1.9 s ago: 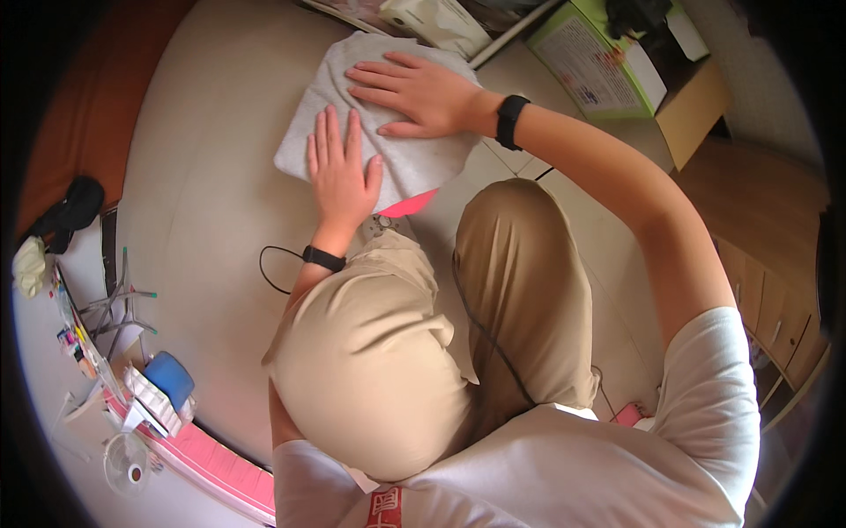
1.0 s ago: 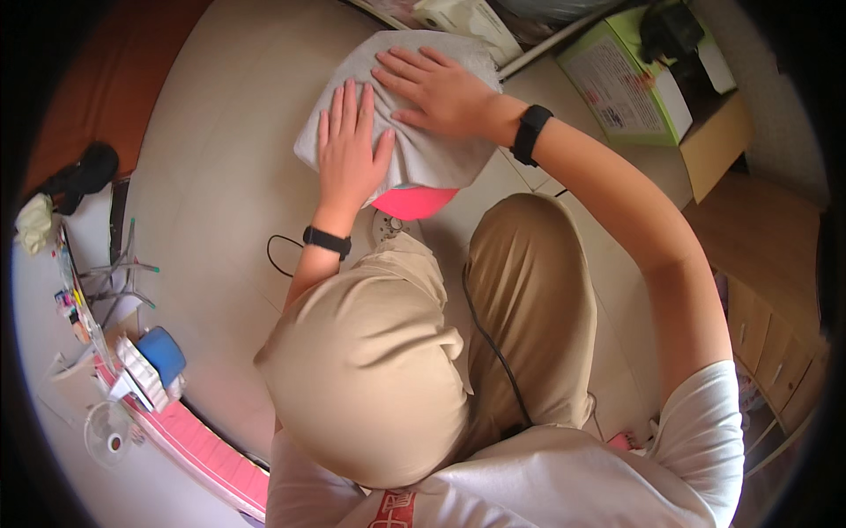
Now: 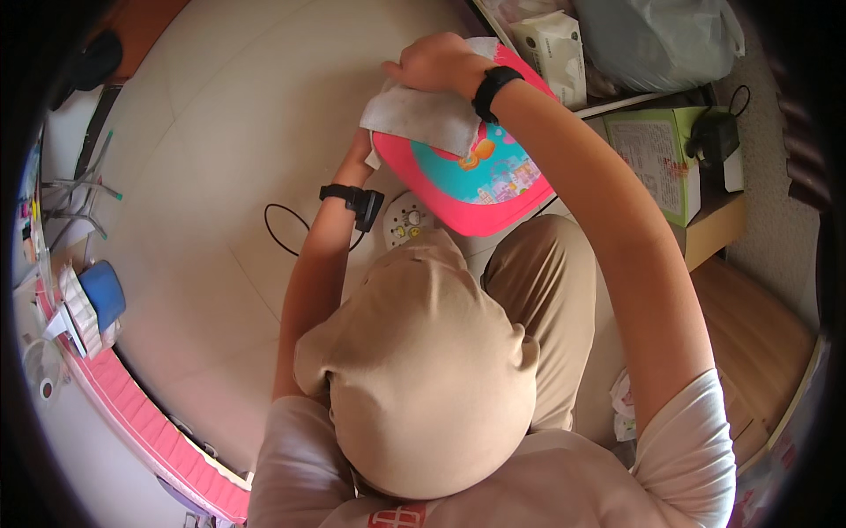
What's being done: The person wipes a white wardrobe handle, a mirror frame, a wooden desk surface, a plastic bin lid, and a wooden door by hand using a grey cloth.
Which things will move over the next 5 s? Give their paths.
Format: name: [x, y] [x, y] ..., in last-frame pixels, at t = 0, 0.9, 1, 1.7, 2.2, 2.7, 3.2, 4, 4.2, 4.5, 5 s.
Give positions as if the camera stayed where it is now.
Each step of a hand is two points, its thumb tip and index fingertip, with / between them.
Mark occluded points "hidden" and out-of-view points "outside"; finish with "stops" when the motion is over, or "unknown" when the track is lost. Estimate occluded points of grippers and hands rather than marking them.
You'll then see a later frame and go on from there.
grey cloth: [416, 108] [486, 135] [489, 133] [477, 117] [471, 168] [514, 135] [507, 116] [424, 376] outside hidden hidden
left hand: [377, 104]/[386, 103] [463, 229]/[488, 172] [459, 226]/[487, 170] [449, 185]/[475, 165] [439, 211]/[468, 197] [456, 191]/[503, 181] [479, 187]/[519, 152] [273, 368]/[319, 362] outside/[255, 509] unknown
right hand: [390, 68]/[417, 73] [520, 203]/[513, 148] [519, 203]/[515, 147] [500, 177]/[506, 132] [493, 187]/[487, 157] [521, 139]/[515, 114] [510, 124]/[510, 106] [501, 464]/[550, 412] unknown

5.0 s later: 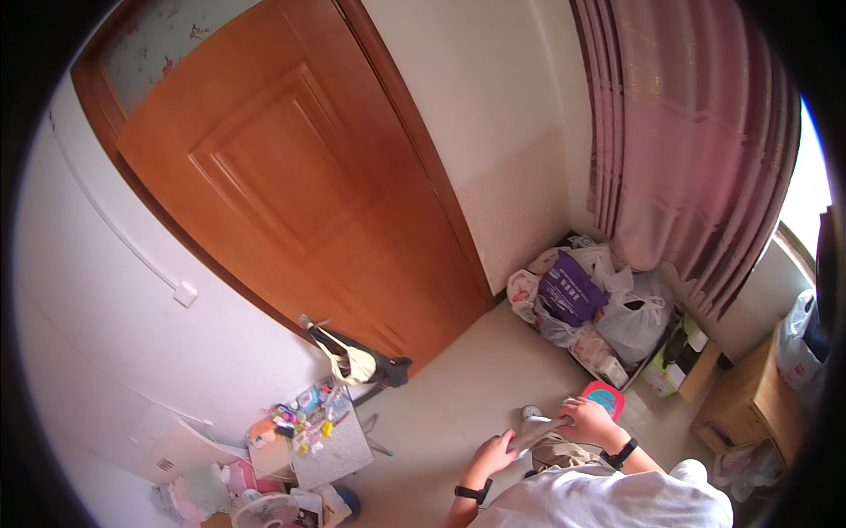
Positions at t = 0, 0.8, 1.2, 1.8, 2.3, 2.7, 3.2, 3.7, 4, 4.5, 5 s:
grey cloth: [538, 430] [414, 283] [372, 172] [367, 129] [375, 101] [362, 45] [363, 39] [372, 65] [363, 72] [356, 71] [353, 68]
left hand: [518, 447]/[513, 437] [389, 297]/[384, 286] [372, 178]/[347, 160] [342, 129]/[329, 118] [377, 117]/[354, 102] [356, 46]/[336, 33] [357, 28]/[341, 17] [362, 66]/[347, 53] [345, 63]/[332, 64] [323, 45]/[320, 27] [332, 43]/[319, 46]
right hand: [558, 432]/[561, 419] [446, 266]/[449, 260] [395, 159]/[399, 156] [379, 106]/[387, 99] [359, 101]/[366, 79] [339, 37]/[343, 16] [338, 23]/[336, 2] [366, 51]/[361, 35] [357, 53]/[354, 29] [342, 44]/[337, 32] [346, 41]/[347, 31]

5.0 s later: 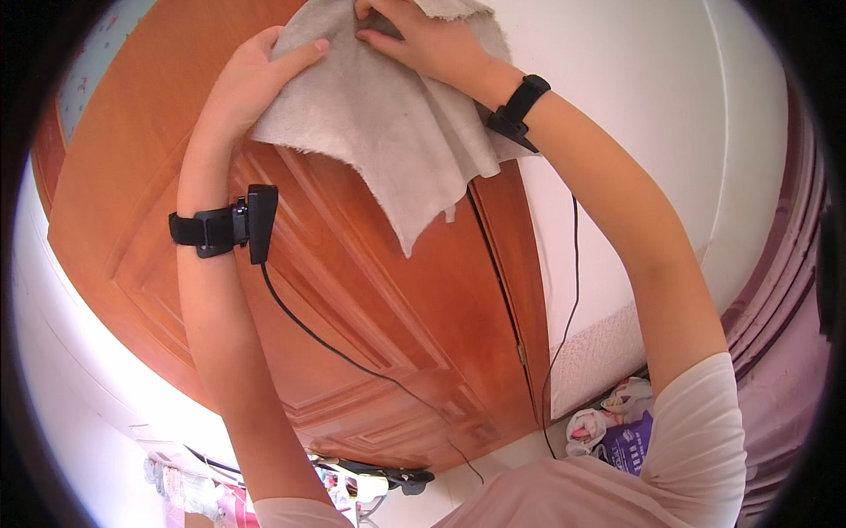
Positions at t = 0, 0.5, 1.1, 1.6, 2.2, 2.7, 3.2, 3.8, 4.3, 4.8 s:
grey cloth: [390, 103] [390, 107] [373, 91] [438, 183] [411, 295] [285, 164] [247, 116] [208, 185] [317, 331] [254, 338]
left hand: [326, 42]/[312, 47] [279, 48]/[284, 26] [342, 22]/[268, 12] [435, 166]/[396, 117] [407, 295]/[372, 269] [246, 128]/[207, 108] [179, 63]/[151, 53] [170, 152]/[140, 136] [313, 327]/[294, 301] [249, 331]/[222, 312]
right hand: [372, 33]/[374, 9] [373, 46]/outside [363, 36]/outside [442, 156]/[425, 108] [420, 297]/[411, 278] [270, 134]/[250, 100] [188, 65]/[174, 36] [182, 144]/[158, 114] [324, 329]/[312, 307] [249, 340]/[236, 319]

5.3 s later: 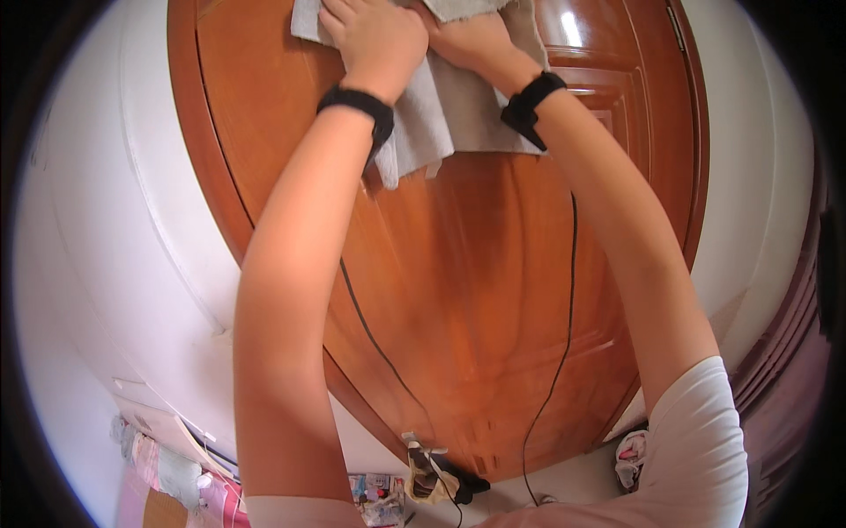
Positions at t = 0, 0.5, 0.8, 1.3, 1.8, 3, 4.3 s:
grey cloth: [434, 69] [429, 56] [429, 62] [430, 64] [350, 94] [392, 267] [399, 338]
left hand: [401, 4]/outside outside outside outside [303, 19]/outside [355, 192]/[334, 156] [384, 330]/[344, 309]
right hand: [416, 0]/outside outside outside outside [323, 16]/outside [379, 212]/[380, 173] [432, 355]/[418, 317]

